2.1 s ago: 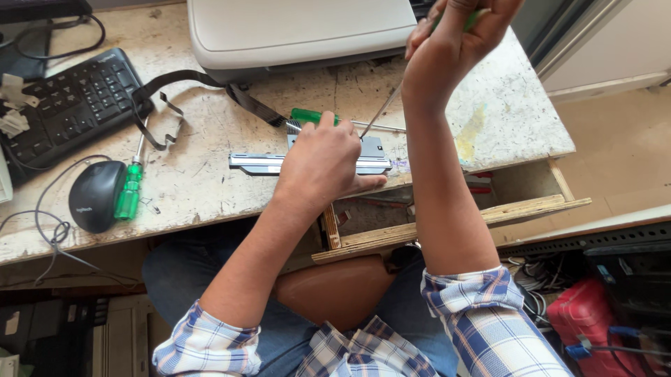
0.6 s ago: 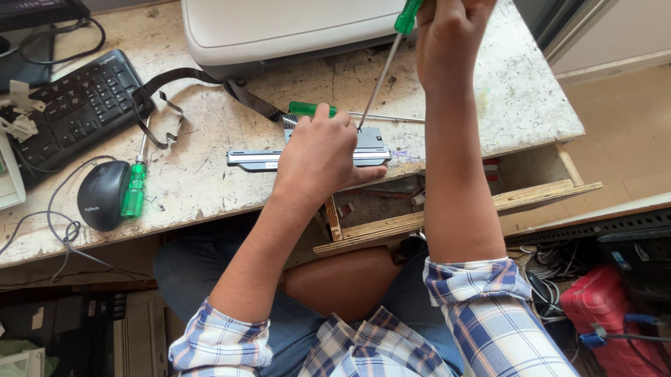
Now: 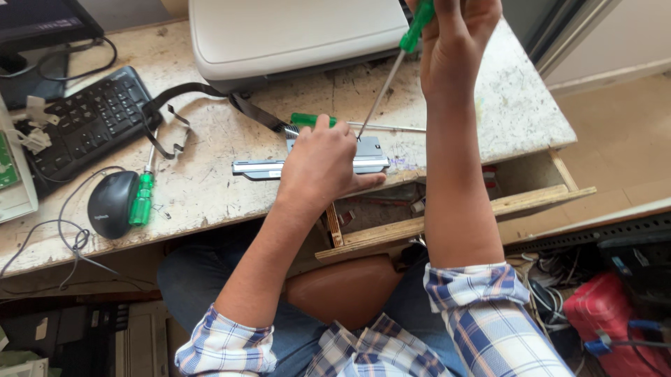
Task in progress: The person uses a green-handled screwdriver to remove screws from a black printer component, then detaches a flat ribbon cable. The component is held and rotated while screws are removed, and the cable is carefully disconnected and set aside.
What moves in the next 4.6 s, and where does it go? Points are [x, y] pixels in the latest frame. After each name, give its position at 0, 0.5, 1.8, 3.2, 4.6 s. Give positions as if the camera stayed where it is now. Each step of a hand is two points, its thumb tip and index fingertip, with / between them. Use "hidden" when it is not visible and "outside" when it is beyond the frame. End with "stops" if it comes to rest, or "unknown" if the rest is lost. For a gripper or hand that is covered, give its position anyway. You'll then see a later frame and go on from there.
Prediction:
long green-handled screwdriver: [402, 57] [404, 61] [342, 70] [261, 54] [254, 84]
black printer scanner component: [315, 161] [314, 165] [309, 171] [304, 174] [301, 173]
left hand: [382, 187]/[337, 154] [381, 188]/[336, 157] [337, 199]/[298, 152] stops
right hand: outside outside [329, 61]/[373, 5] [239, 18]/[229, 8] [233, 17]/[218, 27]

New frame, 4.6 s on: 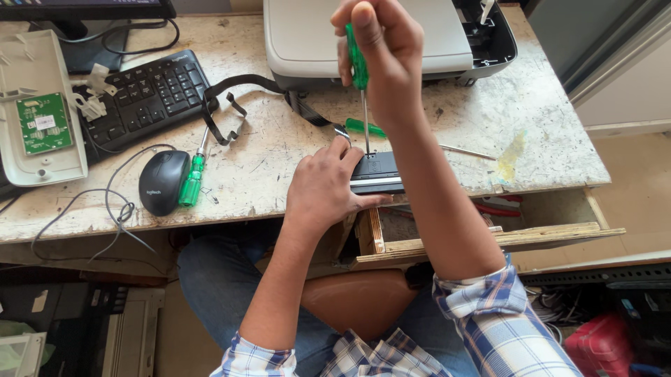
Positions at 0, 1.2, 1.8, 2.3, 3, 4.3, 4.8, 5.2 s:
long green-handled screwdriver: [362, 84] [369, 77] [367, 75] [473, 86] [451, 142] [370, 202] [368, 215] [371, 216]
black printer scanner component: [356, 176] [359, 175] [362, 176] [373, 173] [406, 139] [296, 121] [305, 127] [305, 129]
black flat ribbon cable: [254, 80] [254, 80] [254, 80] [254, 80] [281, 105] [332, 120] stops
left hand: [388, 205]/[356, 155] [386, 206]/[356, 158] [385, 205]/[359, 158] [383, 204]/[353, 157] [412, 195]/[373, 165] [253, 94]/[308, 73] [262, 97]/[320, 81] [263, 100]/[319, 82]
right hand: [368, 19]/[341, 26] [381, 14]/[371, 53] [380, 12]/[357, 21] [499, 66]/[540, 35] [414, 153]/[418, 149] [397, 230]/[387, 205] [397, 244]/[385, 217] [397, 244]/[388, 218]

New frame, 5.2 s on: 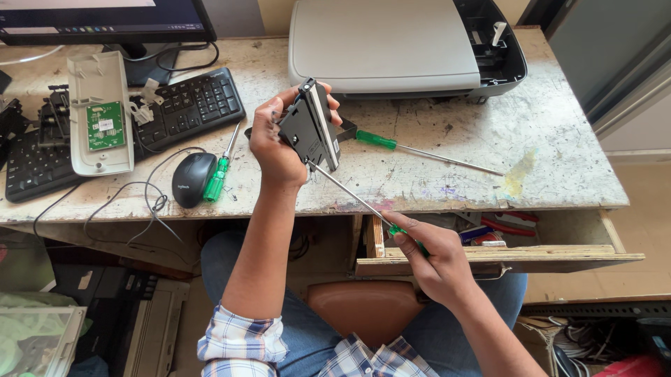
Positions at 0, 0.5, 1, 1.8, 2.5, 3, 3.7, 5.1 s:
long green-handled screwdriver: [371, 209] [371, 223] [366, 221] [376, 217] [377, 214] [384, 220] [402, 215] [415, 132]
black printer scanner component: [309, 128] [313, 133] [315, 140] [308, 137] [310, 132] [318, 142] [322, 135] [374, 168]
black flat ribbon cable: [347, 128] [348, 126] [276, 114] [345, 126] [347, 123] [276, 117] [265, 121] [311, 106]
left hand: [273, 103]/[322, 88] [283, 115]/[330, 99] [295, 134]/[337, 111] [282, 116]/[321, 104] [283, 114]/[319, 98] [298, 129]/[334, 109] [293, 116]/[333, 98] [364, 201]/[347, 147]
right hand: [395, 237]/[387, 212] [399, 241]/[375, 223] [390, 247]/[374, 226] [401, 229]/[387, 227] [400, 240]/[391, 218] [412, 236]/[389, 230] [419, 234]/[423, 211] [417, 161]/[435, 157]

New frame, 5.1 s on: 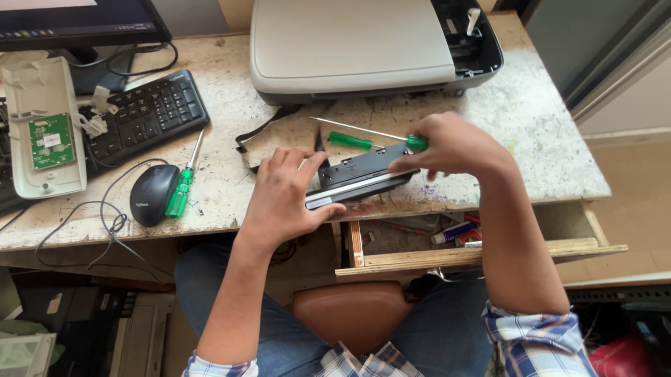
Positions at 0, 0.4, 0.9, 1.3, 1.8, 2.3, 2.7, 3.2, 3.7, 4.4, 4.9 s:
long green-handled screwdriver: [393, 137] [416, 61] [384, 76] [372, 86] [365, 92] [358, 95] [339, 96] [349, 98] [336, 96] [347, 91] [341, 96]
black printer scanner component: [351, 177] [348, 174] [357, 186] [354, 187] [355, 187] [354, 187] [353, 187] [353, 186] [352, 188] [354, 185] [358, 196]
left hand: [342, 213]/[321, 157] [354, 207]/[333, 149] [355, 213]/[345, 162] [357, 215]/[343, 163] [358, 214]/[344, 166] [359, 214]/[345, 165] [357, 213]/[343, 166] [357, 214]/[343, 167] [360, 214]/[345, 168] [357, 202]/[344, 164] [338, 183]/[348, 172]
right hand: [396, 168]/[415, 162] [418, 76]/[435, 41] [382, 46]/[396, 7] [372, 62]/[398, 9] [359, 69]/[383, 19] [335, 81]/[362, 23] [334, 76]/[332, 28] [352, 58]/[346, 19] [313, 39]/[323, 29] [350, 54]/[347, 21] [330, 64]/[325, 20]

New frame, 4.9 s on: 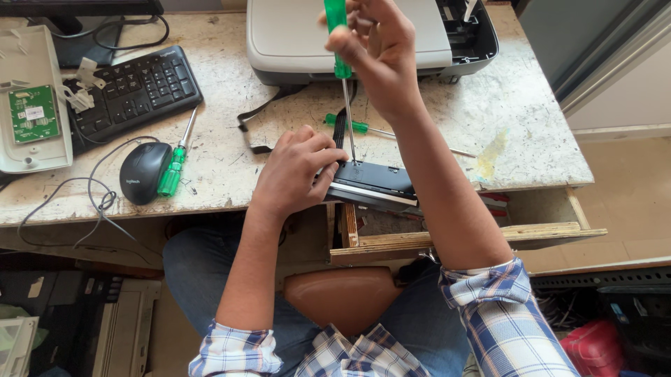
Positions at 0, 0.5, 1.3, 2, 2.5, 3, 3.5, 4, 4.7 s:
long green-handled screwdriver: [343, 75] [337, 79] [358, 64] [436, 50] [418, 67] [387, 83] stops
black printer scanner component: [352, 182] [345, 173] [347, 169] [356, 174] stops
left hand: [333, 168]/[343, 157] [329, 160]/[335, 150] [362, 137]/[341, 134] [350, 158]/[347, 155] [349, 152]/[341, 145] [350, 153]/[337, 145] [344, 151]/[339, 140] [348, 153]/[349, 147] [353, 156]/[341, 146]
right hand: [334, 40]/outside [311, 63]/[326, 0] [318, 54]/outside [414, 30]/[408, 27] [393, 58]/[406, 53] [366, 84]/[379, 72] stops

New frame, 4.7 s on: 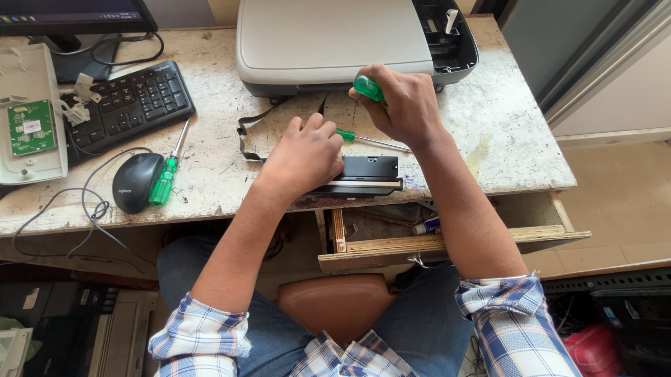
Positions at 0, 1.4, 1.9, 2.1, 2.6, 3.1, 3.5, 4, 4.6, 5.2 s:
long green-handled screwdriver: [369, 90] [400, 69] [399, 69] [399, 69] [413, 62] [450, 49] [451, 46] [429, 53] [433, 66] [448, 70]
left hand: [340, 160]/[329, 151] [354, 152]/[342, 151] [340, 160]/[341, 148] [344, 161]/[344, 153] [358, 147]/[360, 142] [427, 140]/[426, 141] [393, 134]/[394, 140] [375, 163]/[377, 158] [382, 191]/[371, 157] [383, 187]/[370, 154]
right hand: [349, 92]/[363, 78] [378, 68]/[395, 59] [379, 65]/[395, 59] [379, 66]/[394, 60] [392, 56]/[407, 53] [437, 52]/[458, 57] [436, 48]/[456, 54] [412, 54]/[428, 46] [423, 76]/[496, 24] [471, 53]/outside

